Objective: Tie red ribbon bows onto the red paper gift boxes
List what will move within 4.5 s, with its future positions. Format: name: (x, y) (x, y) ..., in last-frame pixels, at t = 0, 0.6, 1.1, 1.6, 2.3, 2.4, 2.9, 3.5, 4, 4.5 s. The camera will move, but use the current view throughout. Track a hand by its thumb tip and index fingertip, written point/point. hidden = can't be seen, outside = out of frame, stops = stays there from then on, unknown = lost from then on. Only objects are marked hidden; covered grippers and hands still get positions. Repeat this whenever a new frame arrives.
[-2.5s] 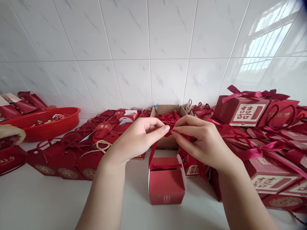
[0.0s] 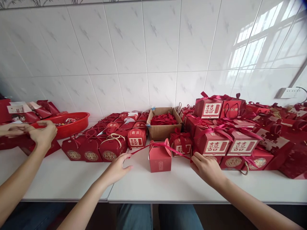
red satin ribbon: (159, 144) (159, 148) (160, 150) (161, 150) (160, 149) (161, 149) (161, 151) (162, 150) (160, 151) (158, 151)
left hand: (132, 164)/(132, 156) (128, 170)/(127, 161) (123, 167)/(124, 165) (150, 149)/(149, 151) (158, 149)/(156, 151) (158, 150)/(158, 150) (158, 151)/(157, 149) (154, 149)/(148, 157) (153, 149)/(143, 157) (150, 148)/(141, 156)
right hand: (194, 159)/(195, 164) (202, 164)/(203, 169) (206, 164)/(209, 173) (173, 149)/(174, 153) (165, 150)/(165, 148) (166, 150)/(165, 148) (166, 149)/(167, 149) (169, 155)/(178, 150) (167, 153)/(176, 149) (169, 155)/(175, 153)

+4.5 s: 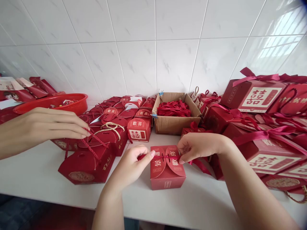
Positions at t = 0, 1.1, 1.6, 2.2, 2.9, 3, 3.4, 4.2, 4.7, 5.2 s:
small red paper gift box: (167, 169) (163, 171) (163, 177) (164, 177) (163, 177) (163, 177) (164, 177) (166, 176) (166, 179) (166, 177)
red satin ribbon: (166, 157) (165, 150) (162, 151) (166, 154) (167, 155) (167, 155) (167, 154) (165, 153) (169, 150) (169, 158)
left hand: (154, 151)/(141, 162) (151, 154)/(146, 154) (164, 146)/(161, 142) (164, 149)/(163, 141) (167, 146)/(169, 144) (166, 145)/(169, 147) (164, 145)/(164, 145) (152, 150)/(144, 164) (161, 147)/(170, 139) (159, 153)/(161, 151)
right hand: (183, 164)/(191, 161) (172, 152)/(165, 155) (167, 155)/(163, 150) (169, 163)/(167, 154) (164, 159)/(164, 158) (164, 161)/(164, 156) (167, 154)/(166, 155) (167, 152)/(168, 156) (165, 161)/(167, 168) (168, 155)/(161, 158)

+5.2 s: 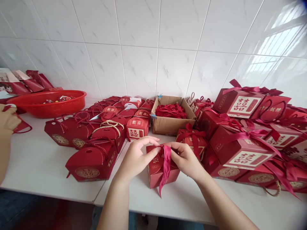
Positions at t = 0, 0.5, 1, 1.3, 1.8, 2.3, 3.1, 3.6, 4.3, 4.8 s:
small red paper gift box: (163, 169) (162, 171) (161, 172) (161, 172) (161, 171) (160, 168) (164, 172) (157, 174) stops
red satin ribbon: (166, 153) (170, 154) (163, 150) (163, 147) (161, 148) (161, 151) (163, 154) (161, 156) (159, 159) (158, 163)
left hand: (157, 148)/(159, 147) (163, 146)/(164, 147) (161, 146)/(159, 151) (162, 150)/(160, 153) (159, 151)/(160, 152) (159, 149)/(160, 152) (159, 149)/(159, 152) (158, 157)/(158, 161) (154, 158)/(158, 159) (152, 158)/(158, 159)
right hand: (166, 151)/(159, 152) (166, 156)/(167, 165) (164, 152)/(165, 162) (164, 150)/(165, 148) (164, 151)/(161, 150) (163, 151)/(162, 154) (165, 149)/(164, 160) (164, 152)/(163, 158) (158, 152)/(156, 148) (166, 158)/(155, 168)

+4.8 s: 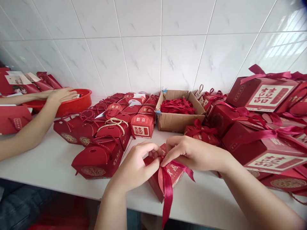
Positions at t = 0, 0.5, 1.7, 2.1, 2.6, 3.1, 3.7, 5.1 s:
red satin ribbon: (164, 164) (164, 163) (165, 163) (166, 159) (168, 159) (166, 160) (165, 160) (163, 156)
left hand: (157, 159)/(163, 160) (155, 157)/(161, 157) (160, 155)/(156, 161) (162, 155)/(159, 163) (166, 153)/(157, 161) (166, 161)/(157, 162) (165, 154)/(158, 160) (164, 158)/(155, 160)
right hand: (172, 159)/(161, 169) (178, 160)/(163, 173) (176, 161)/(162, 174) (173, 155)/(164, 161) (173, 152)/(169, 153) (176, 147)/(174, 147) (173, 156)/(174, 157) (167, 151)/(161, 152)

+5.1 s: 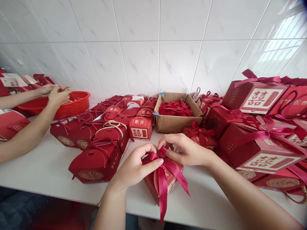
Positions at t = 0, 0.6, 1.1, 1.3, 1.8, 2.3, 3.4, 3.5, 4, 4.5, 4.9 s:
left hand: (163, 160)/(153, 162) (161, 159)/(152, 163) (162, 159)/(159, 158) (162, 159)/(158, 156) (164, 162)/(152, 161) (153, 144)/(152, 161) (165, 155)/(151, 162) (166, 157)/(149, 163) (167, 162)/(160, 163) (168, 158)/(150, 162) (170, 159)/(150, 162)
right hand: (165, 153)/(159, 154) (166, 150)/(159, 152) (172, 163)/(161, 161) (171, 164)/(162, 158) (161, 159)/(163, 157) (160, 162)/(160, 161) (161, 145)/(164, 148) (158, 145)/(164, 149) (161, 152)/(168, 153) (161, 147)/(167, 150) (162, 150)/(172, 147)

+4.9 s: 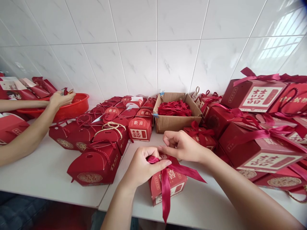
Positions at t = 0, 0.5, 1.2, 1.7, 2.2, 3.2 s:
small red paper gift box: (167, 180) (164, 177) (170, 176) (210, 119) (206, 122) (205, 120)
red satin ribbon: (164, 164) (164, 165) (169, 162) (202, 105) stops
left hand: (169, 161)/(149, 164) (152, 145)/(157, 157) (164, 191)/(165, 150) (198, 135)/(190, 105) (202, 138)/(194, 126) (200, 141)/(193, 126)
right hand: (161, 151)/(171, 147) (169, 137)/(170, 141) (186, 191)/(157, 148) unknown

